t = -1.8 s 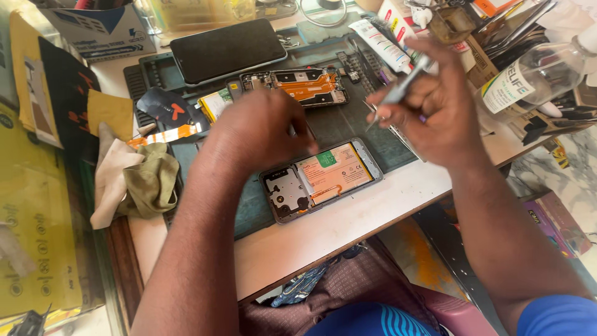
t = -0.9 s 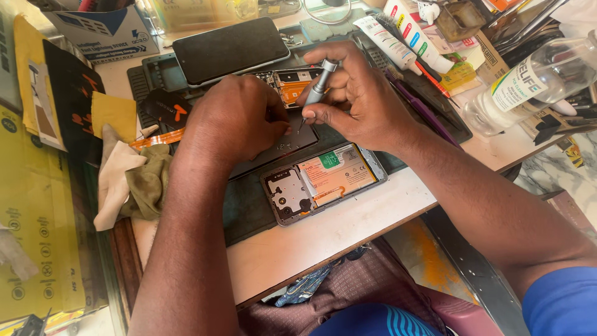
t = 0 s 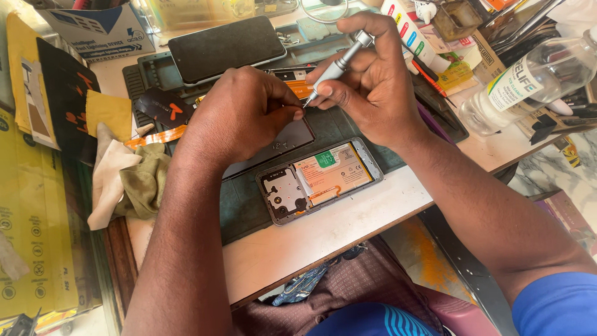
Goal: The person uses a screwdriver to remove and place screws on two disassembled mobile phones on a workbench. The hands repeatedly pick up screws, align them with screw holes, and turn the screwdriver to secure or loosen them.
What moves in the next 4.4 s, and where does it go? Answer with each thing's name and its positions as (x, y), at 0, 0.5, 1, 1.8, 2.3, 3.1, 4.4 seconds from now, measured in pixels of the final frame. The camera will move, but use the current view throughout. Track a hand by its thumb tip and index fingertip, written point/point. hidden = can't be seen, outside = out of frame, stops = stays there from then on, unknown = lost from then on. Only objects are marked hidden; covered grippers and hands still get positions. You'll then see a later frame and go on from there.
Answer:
silver precision screwdriver: (336, 68) (337, 69) (340, 71) (316, 139) (311, 155) (307, 157) (306, 163)
tiny metal screw: (303, 108) (304, 110) (309, 112) (296, 177) hidden hidden hidden
left hand: (296, 116)/(292, 107) (299, 115)/(298, 108) (304, 120)/(297, 113) (274, 173)/(261, 155) (275, 176)/(265, 156) stops
right hand: (324, 85)/(347, 35) (328, 84)/(350, 33) (327, 90)/(347, 37) (312, 158)/(309, 107) (310, 177)/(297, 131) (307, 176)/(291, 127) (308, 179)/(290, 130)

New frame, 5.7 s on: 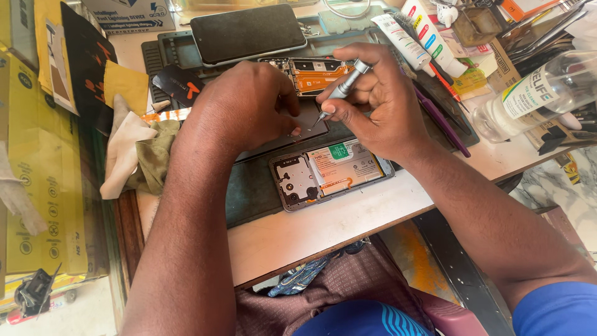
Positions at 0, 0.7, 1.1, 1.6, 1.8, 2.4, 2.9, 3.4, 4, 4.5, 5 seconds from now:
silver precision screwdriver: (340, 91) (353, 80) (376, 66) (378, 64) (384, 62) (377, 65) (374, 72) (330, 115) (323, 120) (315, 123) (321, 120)
tiny metal screw: (310, 130) (317, 117) (322, 93) (323, 91) (324, 89) (322, 96) (319, 107) (305, 153) hidden hidden hidden
left hand: (294, 133)/(291, 114) (310, 126)/(313, 115) (316, 100)/(313, 96) (322, 99)/(319, 95) (318, 99)/(318, 95) (314, 101)/(318, 101) (315, 102)/(314, 103) (285, 165)/(277, 145) (287, 169)/(268, 141) (288, 170)/(262, 133) (287, 168)/(263, 137)
right hand: (329, 102)/(341, 56) (342, 92)/(366, 43) (367, 78)/(403, 43) (371, 75)/(406, 38) (376, 71)/(412, 33) (368, 77)/(405, 35) (361, 84)/(397, 37) (320, 133)/(331, 81) (313, 137)/(315, 88) (309, 143)/(305, 86) (310, 138)/(308, 86)

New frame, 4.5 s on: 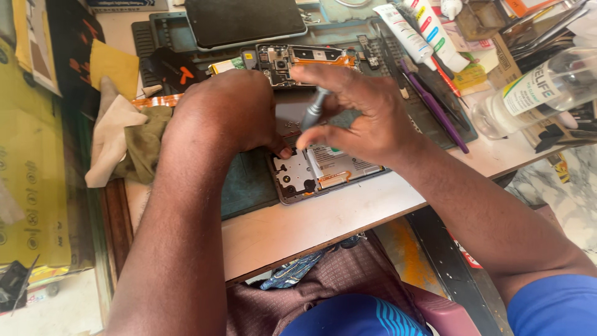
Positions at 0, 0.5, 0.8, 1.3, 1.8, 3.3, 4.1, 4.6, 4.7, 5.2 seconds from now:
silver precision screwdriver: (313, 114) (320, 110) (316, 109) (312, 112) (319, 109) (322, 94) (322, 97) (319, 99) (323, 95) (331, 86)
left hand: (284, 162)/(258, 123) (283, 160)/(258, 127) (284, 160)/(259, 123) (283, 159)/(265, 120) (285, 160)/(259, 123) (270, 118)/(266, 97) (270, 117)/(264, 94) (280, 128)/(266, 97) (275, 125)/(270, 102) (277, 120)/(267, 102)
right hand: (306, 134)/(305, 74) (308, 129)/(308, 74) (313, 126)/(313, 67) (308, 129)/(307, 76) (312, 127)/(316, 70) (314, 108)/(325, 62) (314, 111)/(321, 62) (312, 113)/(320, 66) (313, 110)/(327, 65) (319, 101)/(337, 53)

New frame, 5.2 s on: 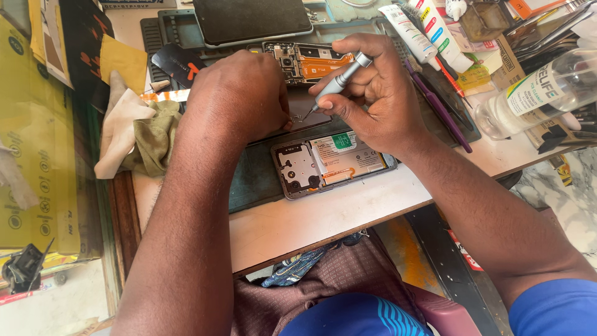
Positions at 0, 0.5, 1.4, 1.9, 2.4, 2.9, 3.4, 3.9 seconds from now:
silver precision screwdriver: (336, 85) (341, 80) (375, 49) (350, 81) (302, 126) (298, 126) (295, 131) (296, 139)
tiny metal screw: (301, 120) (305, 115) (322, 81) (305, 126) hidden hidden hidden hidden
left hand: (281, 118)/(271, 100) (298, 118)/(301, 100) (310, 82)/(314, 78) (272, 135)/(263, 113) (269, 149)/(251, 111) (274, 150)/(255, 107) (263, 137)/(257, 106) (267, 144)/(252, 109)
right hand: (324, 100)/(343, 52) (333, 91)/(353, 39) (363, 65)/(417, 4) (345, 94)/(375, 28) (302, 149)/(297, 85) (293, 148)/(285, 88) (293, 154)/(280, 95) (296, 157)/(281, 107)

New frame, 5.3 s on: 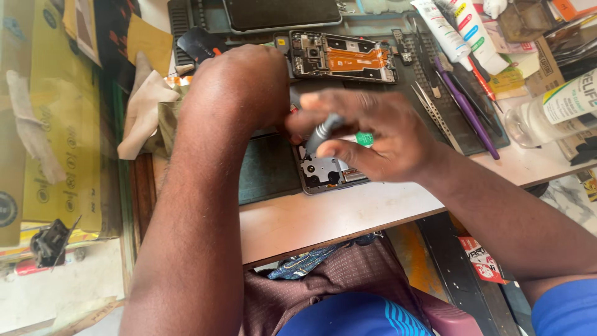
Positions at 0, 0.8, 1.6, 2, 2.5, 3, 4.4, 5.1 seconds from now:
silver precision screwdriver: (321, 134) (322, 144) (362, 61) (342, 76) (349, 69) (361, 53) (370, 59) (335, 136)
tiny metal screw: hidden hidden hidden (314, 114) (312, 108) (319, 92) (323, 109) hidden
left hand: (279, 115)/(274, 89) (283, 130)/(271, 96) (291, 140)/(269, 92) (290, 126)/(269, 85) (294, 110)/(293, 88) (314, 108)/(315, 87) (290, 105)/(292, 93) (295, 142)/(286, 110)
right hand: (316, 155)/(310, 98) (319, 160)/(309, 115) (353, 63)/(374, 8) (332, 80)/(342, 34) (342, 71)/(357, 24) (362, 44)/(381, 1) (366, 57)/(386, 1) (327, 161)/(319, 104)

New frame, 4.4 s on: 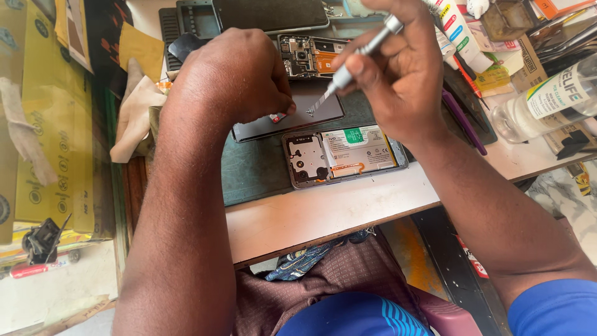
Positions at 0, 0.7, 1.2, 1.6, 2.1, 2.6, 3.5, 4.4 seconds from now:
silver precision screwdriver: (354, 62) (322, 137) (322, 146) (323, 157) (319, 156) (325, 149) (321, 160) (372, 63)
left hand: (281, 108)/(283, 97) (286, 144)/(277, 114) (286, 143)/(282, 117) (284, 143)/(281, 118) (283, 134)/(281, 117) (284, 143)/(279, 118) (281, 139)/(277, 116) (306, 122)/(310, 108)
right hand: (351, 60)/(368, 6) (316, 161)/(306, 106) (319, 175)/(309, 120) (321, 188)/(306, 138) (318, 182)/(302, 132) (322, 176)/(304, 128) (321, 185)/(302, 139) (354, 78)/(394, 18)

